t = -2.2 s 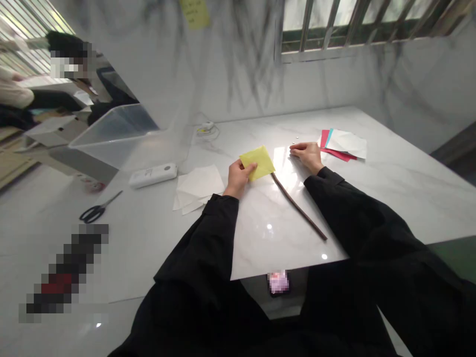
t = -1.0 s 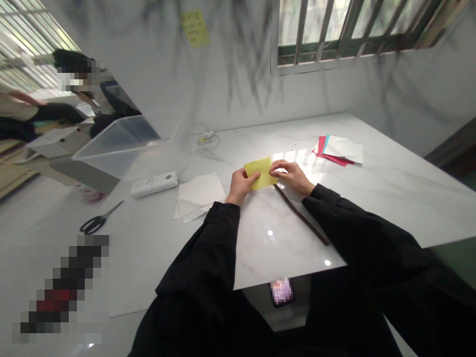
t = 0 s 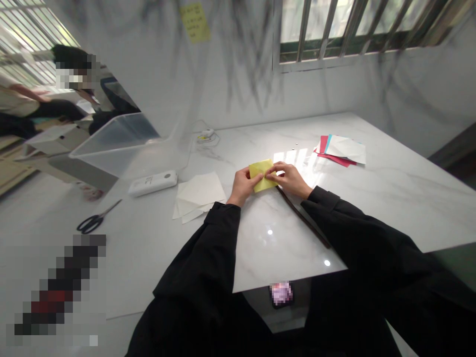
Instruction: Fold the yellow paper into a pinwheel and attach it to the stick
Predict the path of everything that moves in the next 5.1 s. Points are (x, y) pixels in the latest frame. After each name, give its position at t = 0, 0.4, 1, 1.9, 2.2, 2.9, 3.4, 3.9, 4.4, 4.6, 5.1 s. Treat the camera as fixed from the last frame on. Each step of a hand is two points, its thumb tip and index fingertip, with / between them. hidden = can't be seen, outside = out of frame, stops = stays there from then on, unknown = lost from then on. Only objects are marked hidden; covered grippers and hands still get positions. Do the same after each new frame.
right hand: (265, 176)/(265, 176) (265, 175)/(267, 175) (265, 172)/(268, 173) (265, 172)/(269, 153) (265, 172)/(268, 158) (265, 171)/(267, 164) stops

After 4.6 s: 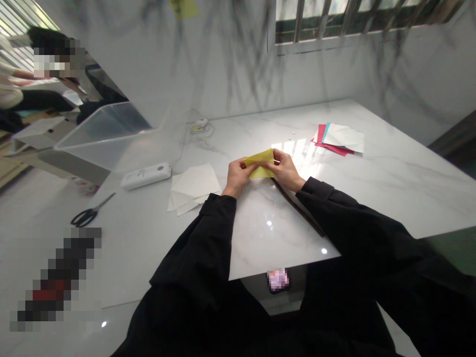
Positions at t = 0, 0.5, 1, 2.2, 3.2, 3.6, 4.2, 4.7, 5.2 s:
yellow paper square: (260, 163) (260, 163) (261, 162) (262, 165) (280, 144) (284, 146) (280, 158) stops
brown wooden stick: (296, 206) (296, 206) (296, 206) (296, 206) (296, 206) (291, 200) (250, 185) stops
left hand: (263, 162)/(258, 161) (263, 162)/(258, 160) (264, 163)/(260, 162) (266, 164)/(261, 165) (261, 157)/(259, 159) (268, 173)/(266, 172) (263, 170)/(259, 159) (270, 169)/(267, 162) (270, 170)/(269, 163)
right hand: (258, 163)/(262, 158) (259, 163)/(261, 156) (260, 162)/(262, 156) (260, 164)/(263, 160) (280, 146)/(279, 146) (284, 149)/(281, 148) (281, 158)/(279, 157) stops

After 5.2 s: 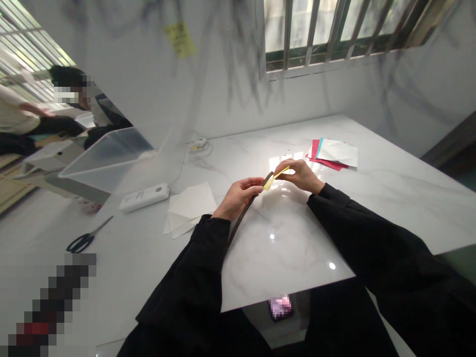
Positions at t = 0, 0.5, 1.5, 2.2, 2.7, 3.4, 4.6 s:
yellow paper square: (274, 178) (274, 177) (274, 176) (274, 176) (276, 172) (275, 171) (259, 160)
brown wooden stick: (242, 214) (243, 214) (242, 215) (243, 226) (244, 220) (245, 224) (249, 218)
left hand: (267, 189)/(265, 181) (266, 190)/(266, 181) (266, 190)/(266, 181) (267, 192)/(269, 182) (265, 188)/(267, 184) (267, 189)/(267, 187) (258, 181)/(255, 179)
right hand: (273, 177)/(274, 175) (274, 177)/(273, 174) (275, 177)/(273, 175) (274, 177)/(270, 168) (277, 173)/(276, 163) (276, 173)/(276, 165) (274, 182)/(269, 184)

